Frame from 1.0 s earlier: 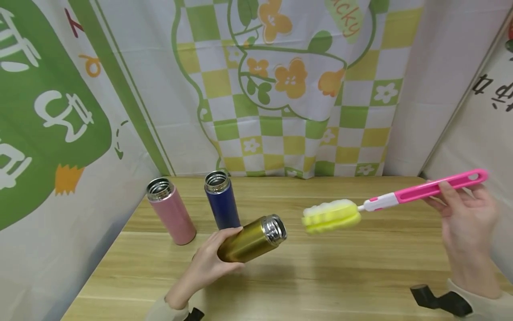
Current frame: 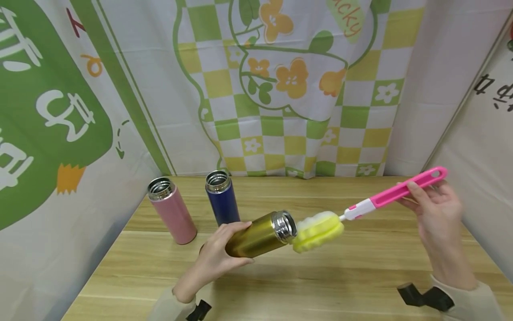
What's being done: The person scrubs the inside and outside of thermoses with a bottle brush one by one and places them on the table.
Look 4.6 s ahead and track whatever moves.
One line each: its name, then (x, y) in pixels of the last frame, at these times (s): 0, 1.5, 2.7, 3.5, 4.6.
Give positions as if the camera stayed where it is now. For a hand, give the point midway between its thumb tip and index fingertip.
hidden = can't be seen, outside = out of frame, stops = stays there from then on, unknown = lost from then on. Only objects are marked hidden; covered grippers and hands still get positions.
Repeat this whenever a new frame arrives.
gold thermos: (253, 240) (259, 245) (255, 237) (253, 238) (268, 239)
yellow sponge bottle brush with pink handle: (366, 207) (359, 188) (363, 206) (365, 206) (352, 191)
left hand: (245, 241) (253, 245) (250, 238) (245, 232) (252, 221)
right hand: (402, 179) (400, 168) (398, 176) (399, 178) (383, 152)

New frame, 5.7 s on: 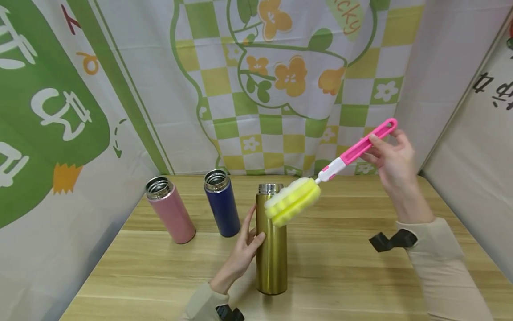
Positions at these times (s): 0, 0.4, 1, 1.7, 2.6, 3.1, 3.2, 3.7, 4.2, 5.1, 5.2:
gold thermos: (272, 241) (270, 234) (267, 229) (270, 236) (269, 241) (265, 239) (265, 239) (268, 240) (266, 240) (270, 239) (270, 238)
yellow sponge bottle brush with pink handle: (336, 166) (327, 185) (316, 215) (328, 187) (342, 163) (357, 164) (358, 165) (357, 167) (354, 168) (344, 174) (341, 178)
left hand: (253, 216) (250, 211) (247, 207) (252, 212) (257, 221) (252, 218) (251, 218) (250, 218) (252, 218) stops
right hand: (366, 133) (349, 145) (329, 167) (348, 143) (374, 130) (391, 133) (392, 134) (391, 136) (388, 137) (372, 140) (368, 144)

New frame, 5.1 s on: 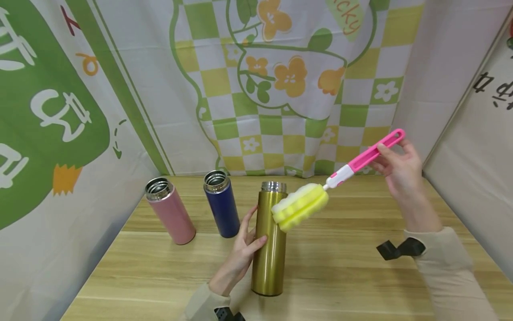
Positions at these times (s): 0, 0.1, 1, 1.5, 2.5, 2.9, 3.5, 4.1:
yellow sponge bottle brush with pink handle: (344, 174) (341, 178) (324, 219) (334, 191) (344, 168) (354, 166) (357, 172) (355, 167)
right hand: (372, 141) (368, 144) (336, 172) (356, 154) (377, 140) (387, 141) stops

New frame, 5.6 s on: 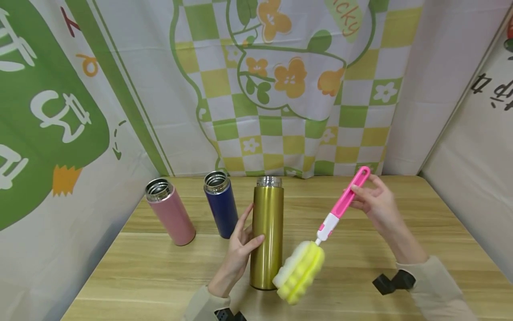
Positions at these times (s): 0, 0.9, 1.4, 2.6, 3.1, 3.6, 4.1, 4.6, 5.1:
gold thermos: (267, 234) (268, 242) (268, 244) (264, 242) (267, 242) (269, 241) (265, 235) (262, 230) (264, 233)
yellow sponge bottle brush with pink handle: (329, 225) (343, 185) (345, 180) (358, 176) (360, 172) (355, 177) (345, 198) (338, 215) (336, 213)
left hand: (251, 218) (251, 225) (255, 227) (251, 225) (253, 226) (252, 226) (248, 220) stops
right hand: (345, 180) (370, 152) (375, 151) (394, 149) (396, 146) (388, 149) (372, 164) (359, 176) (357, 173)

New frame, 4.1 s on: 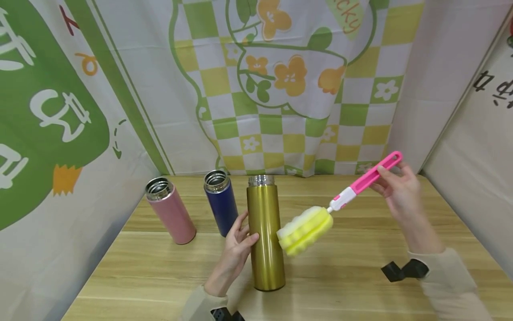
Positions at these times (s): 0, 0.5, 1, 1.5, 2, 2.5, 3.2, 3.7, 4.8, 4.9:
gold thermos: (265, 235) (262, 229) (264, 232) (265, 241) (265, 242) (263, 235) (243, 211) (240, 206) stops
yellow sponge bottle brush with pink handle: (345, 197) (338, 214) (336, 213) (349, 188) (355, 175) (357, 179) (355, 199) (346, 208) (325, 215) (326, 216)
left hand: (248, 219) (245, 216) (247, 218) (249, 224) (249, 225) (246, 221) (225, 202) stops
right hand: (372, 163) (359, 175) (357, 172) (379, 155) (390, 150) (395, 156) (391, 168) (379, 173) (355, 183) (355, 183)

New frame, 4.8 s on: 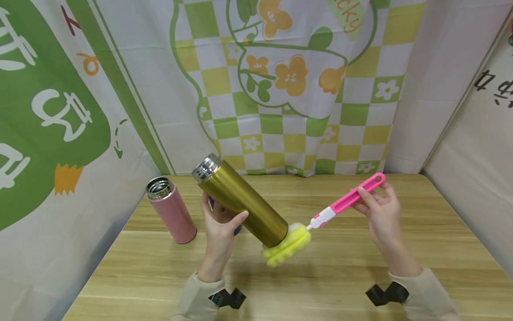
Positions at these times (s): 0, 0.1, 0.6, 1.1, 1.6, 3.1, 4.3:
gold thermos: (242, 202) (242, 202) (241, 205) (242, 205) (254, 204) (265, 201) (267, 204)
yellow sponge bottle brush with pink handle: (325, 215) (326, 216) (336, 214) (354, 210) (351, 208) (341, 207) (307, 236)
left hand: (224, 198) (224, 198) (225, 201) (228, 202) (241, 200) (254, 197) (257, 201)
right hand: (355, 182) (356, 183) (367, 183) (387, 186) (388, 191) (365, 205) (307, 263)

